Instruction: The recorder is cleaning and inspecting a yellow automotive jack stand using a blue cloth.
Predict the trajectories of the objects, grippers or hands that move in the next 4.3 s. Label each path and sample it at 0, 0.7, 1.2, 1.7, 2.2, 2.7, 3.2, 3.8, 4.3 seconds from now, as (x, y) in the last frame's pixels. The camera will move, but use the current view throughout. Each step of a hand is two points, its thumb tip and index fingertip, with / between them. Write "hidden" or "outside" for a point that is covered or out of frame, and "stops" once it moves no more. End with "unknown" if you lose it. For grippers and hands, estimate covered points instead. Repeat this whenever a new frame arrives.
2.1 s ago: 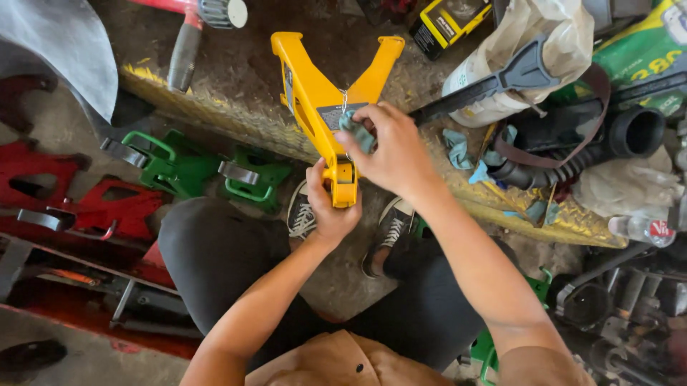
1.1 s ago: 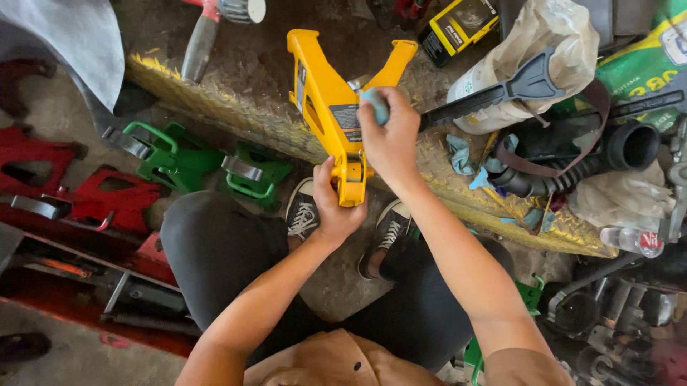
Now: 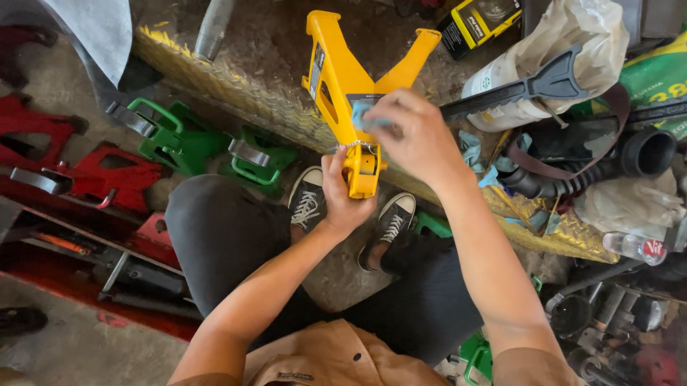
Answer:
yellow jack stand: (354, 101) (362, 106) (358, 115) (345, 116) (335, 96) (389, 97) (392, 93) (356, 110) (346, 100)
small blue cleaning cloth: (365, 116) (419, 57) (402, 63) (361, 105) (344, 37) (335, 24) (344, 35) (350, 42) (370, 102)
left hand: (369, 180)/(343, 147) (372, 183)/(343, 151) (370, 186)/(343, 156) (368, 186)/(342, 156) (375, 185)/(347, 152) (382, 178)/(352, 149) (384, 176)/(358, 147) (383, 180)/(358, 148) (374, 182)/(345, 146)
right hand: (370, 132)/(368, 117) (417, 80)/(416, 65) (401, 93)/(404, 74) (362, 128)/(354, 115) (334, 104)/(340, 57) (326, 104)/(331, 45) (331, 98)/(339, 50) (344, 74)/(351, 59) (377, 107)/(380, 98)

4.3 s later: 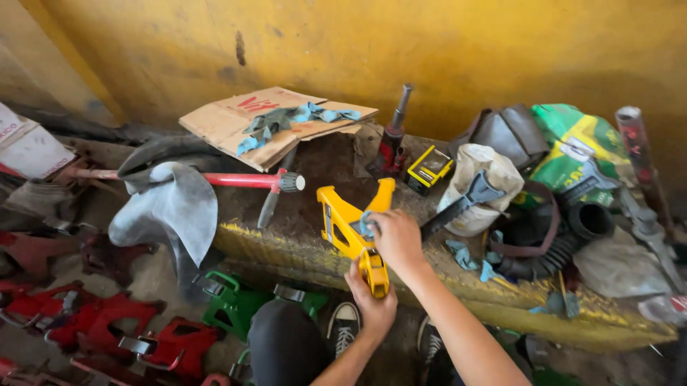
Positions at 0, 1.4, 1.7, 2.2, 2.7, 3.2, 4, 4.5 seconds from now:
small blue cleaning cloth: (366, 224) (383, 206) (385, 210) (378, 214) (394, 227) (395, 244) (384, 264) hidden
left hand: (387, 282)/(359, 256) (387, 290)/(349, 252) (386, 300)/(346, 257) stops
right hand: (370, 226)/(371, 221) (383, 214)/(386, 211) (386, 216)/(388, 213) (384, 213)/(387, 210) (399, 227)/(399, 222) (396, 243)/(399, 239) (387, 268)/(386, 264) (385, 274)/(383, 264)

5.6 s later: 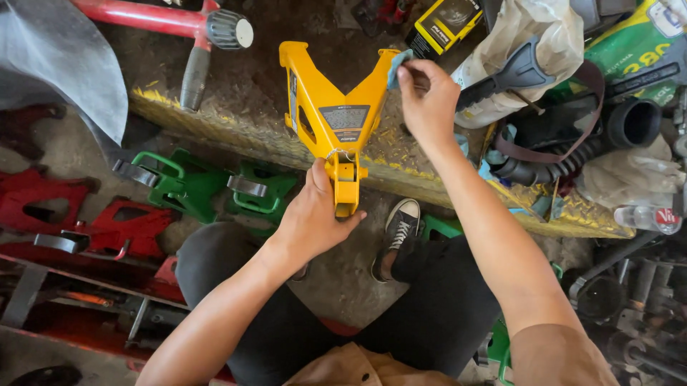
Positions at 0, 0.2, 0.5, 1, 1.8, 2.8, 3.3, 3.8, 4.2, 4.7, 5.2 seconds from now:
yellow jack stand: (338, 121) (338, 119) (338, 120) (325, 121) (325, 106) (347, 117) (365, 113) (367, 123) (365, 123) (364, 119) (349, 109)
small blue cleaning cloth: (398, 66) (397, 59) (389, 59) (335, 121) (326, 127) (350, 143) (351, 131) (363, 139) (371, 145) (377, 121) (371, 109)
left hand: (362, 215)/(320, 157) (358, 214)/(319, 158) (359, 215)/(321, 157) (359, 214)/(324, 160) (364, 203)/(328, 148) (348, 163)/(328, 140) (361, 148)/(347, 126) (360, 140)/(346, 115) (370, 145)/(340, 115) (377, 167)/(339, 125) (370, 182)/(333, 132)
right hand: (400, 70)/(403, 65) (391, 72)/(398, 60) (388, 74)/(391, 68) (343, 129)/(336, 120) (336, 129)/(329, 123) (348, 149)/(353, 137) (352, 139)/(357, 130) (372, 145)/(376, 131) (369, 137)/(373, 128) (373, 127)/(378, 122) (373, 118)/(379, 108)

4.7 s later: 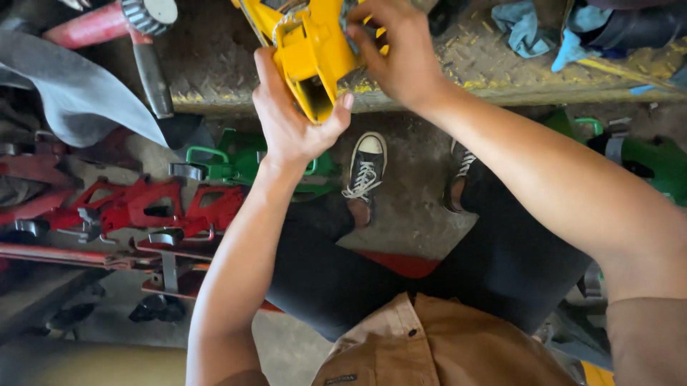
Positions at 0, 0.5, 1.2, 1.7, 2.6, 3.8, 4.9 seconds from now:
yellow jack stand: (313, 34) (292, 30) (289, 34) (288, 40) (289, 42) (284, 41) (277, 55)
small blue cleaning cloth: (349, 24) (321, 14) outside (283, 24) (280, 23) outside (218, 0)
left hand: (353, 93)/(292, 56) (356, 115)/(290, 69) (362, 136)/(301, 90) (359, 137)/(301, 92) (358, 137)/(302, 96) (355, 140)/(299, 92) (358, 135)/(301, 94)
right hand: (348, 35)/(350, 24) (334, 25)/(327, 8) (314, 1)/outside (306, 35)/(294, 31) (300, 15)/(289, 11) (337, 7)/outside (237, 1)/(226, 3)

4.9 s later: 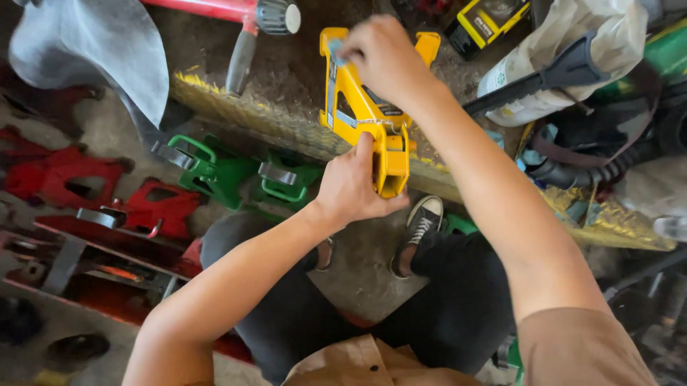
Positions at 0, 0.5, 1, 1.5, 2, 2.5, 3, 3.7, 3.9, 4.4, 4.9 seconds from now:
yellow jack stand: (370, 109) (393, 100) (393, 104) (383, 101) (388, 99) (398, 114) (397, 107) (391, 107) (393, 106) (396, 105) (397, 101)
small blue cleaning cloth: (338, 51) (431, 137) hidden hidden hidden (451, 125) (404, 140) (416, 124) (446, 64) (430, 100) (438, 94)
left hand: (406, 190)/(371, 143) (401, 203)/(384, 155) (388, 212)/(403, 162) (382, 202)/(404, 156) (384, 198)/(408, 147) (371, 200)/(388, 148) (361, 175)/(378, 149) (378, 170)/(403, 126) (376, 176)/(404, 137) (379, 171)/(395, 151) (378, 172)/(389, 153)
right hand: (352, 60)/(343, 57) (441, 101)/(422, 112) (429, 100)/(400, 98) (426, 96)/(379, 105) (429, 101)/(387, 105) (431, 121)/(451, 116) (420, 159)/(410, 146) (425, 124)/(423, 119) (447, 78)/(444, 68) (432, 117)/(431, 105) (437, 108)/(438, 103)

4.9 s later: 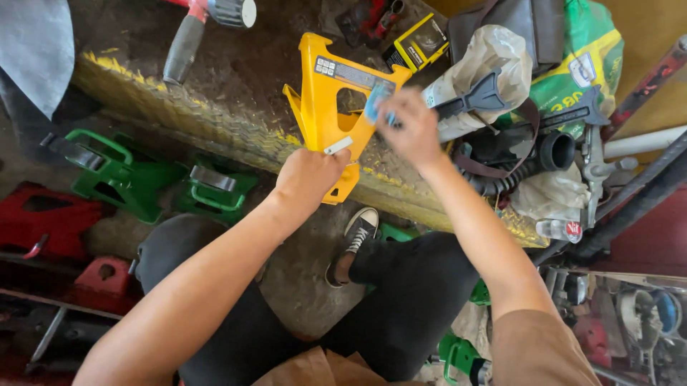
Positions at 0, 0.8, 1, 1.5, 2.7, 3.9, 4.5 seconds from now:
yellow jack stand: (339, 109) (343, 111) (344, 112) (344, 109) (350, 115) (339, 122) (332, 123)
small blue cleaning cloth: (378, 104) (364, 132) (372, 116) (362, 129) (398, 82) (348, 87) (318, 61)
left hand: (322, 177)/(333, 158) (319, 178)/(331, 161) (317, 178)/(331, 160) (314, 180)/(330, 159) (324, 179)/(335, 163) (319, 200)/(335, 166) (320, 196)/(343, 158)
right hand: (377, 116)/(379, 111) (372, 139)/(373, 130) (380, 131)/(380, 123) (375, 146)/(368, 134) (391, 93)/(394, 89) (351, 87)/(349, 81) (317, 76)/(315, 60)

